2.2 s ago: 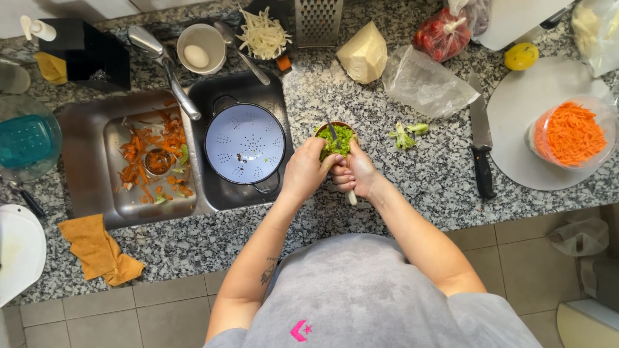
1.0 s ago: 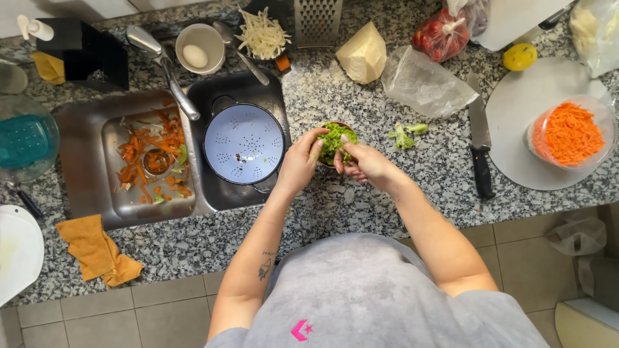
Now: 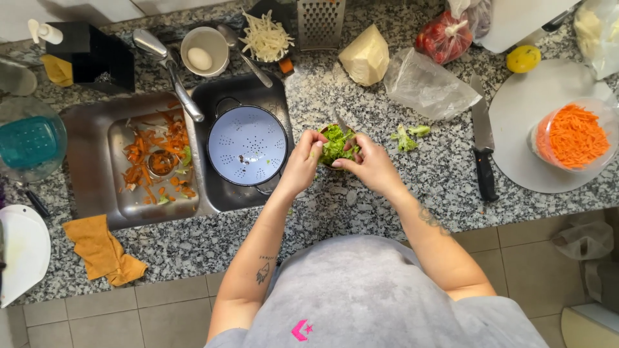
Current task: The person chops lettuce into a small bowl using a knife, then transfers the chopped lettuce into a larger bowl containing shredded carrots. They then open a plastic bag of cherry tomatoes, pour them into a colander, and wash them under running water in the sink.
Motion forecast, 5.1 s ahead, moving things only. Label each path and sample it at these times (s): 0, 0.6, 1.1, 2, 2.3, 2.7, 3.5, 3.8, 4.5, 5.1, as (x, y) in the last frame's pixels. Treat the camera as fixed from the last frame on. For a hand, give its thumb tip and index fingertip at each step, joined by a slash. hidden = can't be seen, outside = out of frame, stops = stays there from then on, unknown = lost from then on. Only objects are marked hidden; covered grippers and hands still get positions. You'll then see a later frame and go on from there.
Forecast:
small white-handled knife: (354, 147) (345, 149) (344, 147) hidden hidden (344, 156) (347, 163) (345, 163) (354, 164) (351, 162)
lettuce leaf piece: (331, 150) (335, 154) (339, 148) (316, 151) (316, 153) (324, 152) (325, 155) (318, 156) (318, 151) (310, 154)
left hand: (318, 143)/(324, 142) (333, 149)/(335, 144) (335, 149)/(336, 150) (323, 138)/(323, 141) (323, 139)/(323, 143) (327, 143)/(325, 143) (333, 148)/(331, 151) (328, 148)/(328, 149) (333, 146)/(333, 144) (327, 144)/(322, 139)
right hand: (334, 163)/(347, 151) (340, 147)/(346, 154) (338, 146)/(339, 161) (344, 139)/(344, 169) (347, 140)/(345, 166) (350, 144)/(342, 170) (345, 142)/(345, 166) (363, 132)/(348, 166) (369, 133)/(359, 167) (360, 135)/(352, 164)

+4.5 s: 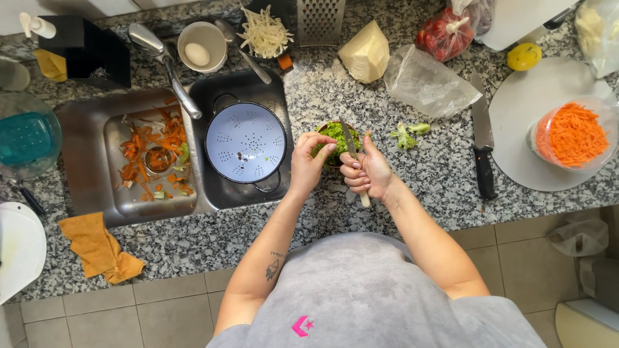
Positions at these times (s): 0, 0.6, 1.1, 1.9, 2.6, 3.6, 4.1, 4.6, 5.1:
small white-handled knife: (354, 161) (351, 160) (353, 182) (238, 108) (140, 46) (148, 116) (188, 185) (272, 171) (361, 157)
lettuce leaf piece: (318, 149) (310, 151) (268, 173) (123, 216) (102, 148) (117, 167) (191, 178) (300, 163) (340, 156)
chrome faucet spout: (182, 91) (182, 91) (182, 91) (137, 98) (124, 96) stops
left hand: (334, 143)/(333, 142) (327, 141)/(322, 137) (252, 164)/(259, 154) (108, 204)/(122, 192) (97, 148)/(114, 148) (111, 163)/(112, 145) (181, 163)/(185, 148) (294, 174)/(291, 155) (340, 157)/(339, 144)
right hand: (369, 130)/(359, 165) (361, 133)/(352, 162) (343, 142)/(331, 166) (119, 141)/(131, 129) (146, 42)/(97, 22) (138, 121)/(136, 109) (177, 187)/(179, 174) (302, 158)/(311, 154) (339, 149)/(344, 151)

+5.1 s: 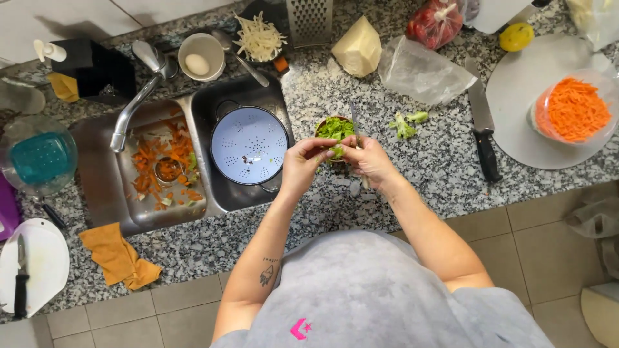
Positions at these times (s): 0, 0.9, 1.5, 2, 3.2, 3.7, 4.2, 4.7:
small white-handled knife: (359, 150) (339, 148) (337, 144) hidden (351, 159) (387, 125) (368, 123) (368, 123)
lettuce leaf piece: (338, 151) (332, 143) (334, 139) hidden hidden hidden hidden hidden
left hand: (338, 151)/(335, 139) (329, 144)/(326, 140) (327, 141)/(325, 137) (333, 145)/(338, 139) (337, 139)/(338, 138) (312, 138)/(311, 136) (323, 170)/(319, 160) (337, 148)/(336, 139)
right hand: (336, 144)/(342, 145) (330, 140)/(336, 146) (329, 143)/(334, 161) (338, 134)/(325, 149) (367, 124)/(354, 160) (371, 122)/(382, 134) (354, 146)/(349, 126) (347, 145)/(342, 136)

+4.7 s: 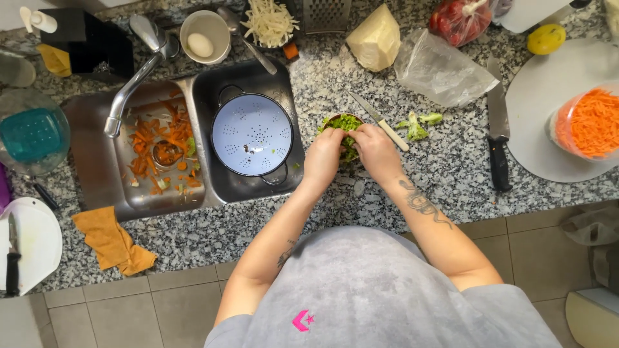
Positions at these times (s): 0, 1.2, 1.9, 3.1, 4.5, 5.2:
chrome faucet lever: (145, 32) (145, 32) (117, 31) (143, 28) stops
left hand: (344, 146)/(344, 136) (314, 141)/(316, 117) (146, 187)/(142, 176) (135, 127)/(146, 125) (166, 185)/(164, 161) (359, 170)/(370, 113)
right hand: (355, 143)/(351, 133) (371, 136)/(366, 116) (131, 49)/(98, 32) (149, 146)/(155, 144) (215, 158)/(196, 131) (387, 177)/(384, 169)

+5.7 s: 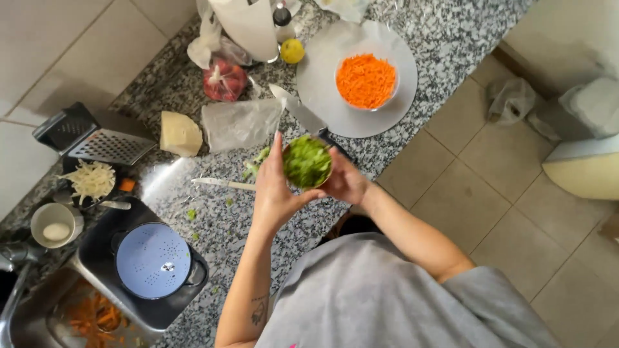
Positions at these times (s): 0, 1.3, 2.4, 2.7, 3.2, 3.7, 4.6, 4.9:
small pink bowl: (307, 162) (429, 70) (443, 57) stops
chopped lettuce: (307, 161) (376, 72) (376, 77) (376, 75) (370, 78) (369, 78) (374, 72) (374, 72)
left hand: (327, 193)/(276, 130) (374, 101)/(377, 82) (376, 68)/(377, 59) (369, 71)/(368, 56) (356, 98)/(354, 92) (360, 101)/(358, 94) (365, 101)/(360, 91) (377, 101)/(370, 90)
right hand: (330, 137)/(300, 149) (452, 44)/(447, 47) (392, 67)/(388, 55) (395, 84)/(387, 65) (387, 87)/(376, 82) (391, 86)/(384, 80) (428, 52)/(429, 29) (447, 59)/(446, 37)

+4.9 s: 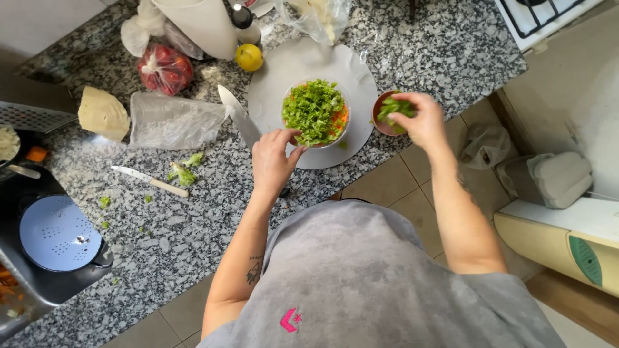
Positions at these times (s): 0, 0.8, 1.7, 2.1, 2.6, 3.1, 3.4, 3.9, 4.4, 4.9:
left hand: (305, 147)/(299, 135) (311, 141)/(307, 126) (296, 121)/(292, 109) (288, 112)/(285, 107) (300, 108)/(297, 96) (307, 101)/(301, 99) (303, 102)/(299, 92) (223, 146)/(232, 124) (246, 143)/(242, 132) (286, 130)/(282, 122)
right hand: (394, 119)/(398, 97) (374, 115)/(367, 106) (339, 119)/(328, 112) (339, 109)/(325, 100) (335, 104)/(323, 92) (333, 96)/(325, 93) (339, 96)/(326, 88) (325, 115)/(318, 106) (360, 96)/(360, 84) (391, 114)/(386, 99)

